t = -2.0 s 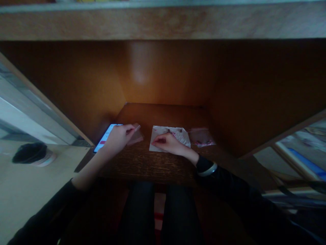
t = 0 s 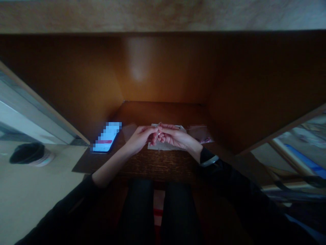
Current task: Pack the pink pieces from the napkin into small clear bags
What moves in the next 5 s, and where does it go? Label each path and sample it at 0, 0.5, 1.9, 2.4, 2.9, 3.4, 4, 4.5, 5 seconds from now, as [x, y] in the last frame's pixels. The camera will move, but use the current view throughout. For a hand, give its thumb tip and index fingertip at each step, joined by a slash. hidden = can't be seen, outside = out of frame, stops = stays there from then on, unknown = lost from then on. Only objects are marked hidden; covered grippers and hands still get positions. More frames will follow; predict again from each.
small clear plastic bag: [155, 139] [157, 136] [161, 137] [152, 131] [150, 131] [152, 132] [154, 132] stops
left hand: [159, 130]/[155, 139] [155, 130]/[154, 140] [172, 142]/[166, 129] [161, 136]/[157, 129] [159, 132]/[158, 125] [160, 134]/[160, 127] [160, 132]/[161, 129] stops
right hand: [157, 129]/[158, 130] [159, 132]/[163, 128] [165, 137]/[160, 136] [158, 129]/[156, 129] [158, 123]/[156, 124] [162, 122]/[160, 123] [163, 132]/[161, 132] [164, 123]/[162, 124] unknown

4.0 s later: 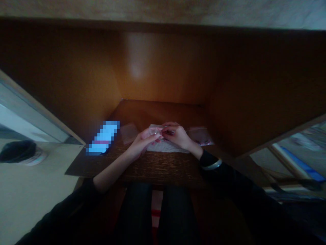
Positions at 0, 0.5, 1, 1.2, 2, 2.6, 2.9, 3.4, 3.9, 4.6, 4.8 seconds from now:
right hand: [162, 133]/[160, 133] [164, 125]/[162, 125] unknown

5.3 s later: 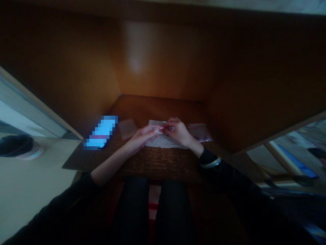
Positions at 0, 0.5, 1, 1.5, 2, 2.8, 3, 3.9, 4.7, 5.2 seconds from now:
small clear plastic bag: [155, 131] [155, 131] [156, 132] [158, 136] [159, 137] [158, 137] [158, 137] [170, 138] [198, 132] [198, 134]
left hand: [159, 130]/[163, 129] [157, 126]/[161, 129] [151, 119]/[162, 132] [155, 128]/[155, 129] [156, 129]/[156, 130] [157, 132]/[158, 137] [157, 132]/[158, 137] [165, 130]/[170, 134] [187, 138]/[189, 128] [139, 133]/[139, 128]
right hand: [163, 128]/[161, 129] [160, 126]/[157, 127] [161, 126]/[162, 127] [161, 126]/[161, 128] [162, 127]/[162, 130] [158, 133]/[160, 136] [158, 133]/[159, 136] [174, 129]/[177, 136] [200, 122]/[199, 124] [191, 121]/[192, 115]

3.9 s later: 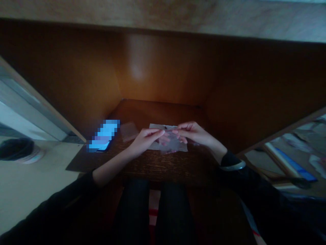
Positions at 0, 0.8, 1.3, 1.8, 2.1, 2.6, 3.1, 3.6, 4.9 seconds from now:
small clear plastic bag: [170, 141] [198, 136] stops
small clear plastic bag: [129, 131] [129, 131] [129, 131] [130, 132] [137, 132] [151, 142] [152, 143] [152, 143] [157, 137]
left hand: [165, 133]/[169, 137] [186, 141]/[188, 131] [140, 136]/[140, 131] [136, 136]/[131, 141] [143, 128]/[139, 135] [159, 130]/[155, 141] [160, 135]/[154, 143] [158, 136]/[158, 141] [158, 136]/[159, 136]
right hand: [173, 132]/[177, 139] [199, 126]/[198, 127] [189, 124]/[191, 119] [148, 143]/[147, 144] [151, 132]/[152, 138] [154, 133]/[153, 141] [154, 139]/[152, 141] [155, 134]/[153, 135] [156, 138]/[154, 132]

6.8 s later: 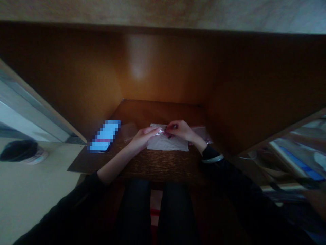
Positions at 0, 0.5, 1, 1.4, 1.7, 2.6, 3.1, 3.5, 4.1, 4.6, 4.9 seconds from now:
right hand: [167, 131]/[166, 131] [164, 128]/[163, 128] [168, 121]/[165, 124] [164, 134]/[165, 135] [164, 126]/[164, 127] [163, 134]/[162, 131] [165, 122]/[167, 123] [166, 123]/[164, 125] [164, 132]/[163, 133] [163, 126]/[162, 125] [166, 122]/[163, 122]

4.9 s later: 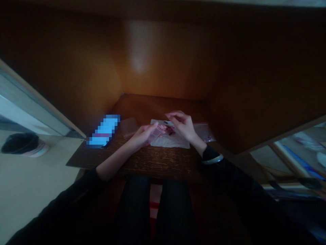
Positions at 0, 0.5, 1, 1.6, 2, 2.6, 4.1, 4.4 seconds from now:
left hand: [158, 122]/[164, 129] [157, 122]/[164, 129] [158, 123]/[164, 129] [159, 123]/[164, 130] [158, 124]/[165, 129] [159, 123]/[164, 129] [159, 122]/[160, 128] [159, 125]/[156, 127]
right hand: [167, 118]/[164, 118] [166, 128]/[165, 128] [167, 123]/[165, 125] [164, 122]/[161, 122] [170, 123]/[167, 125] [167, 122]/[166, 122] [168, 124]/[165, 127] [166, 124]/[164, 122]

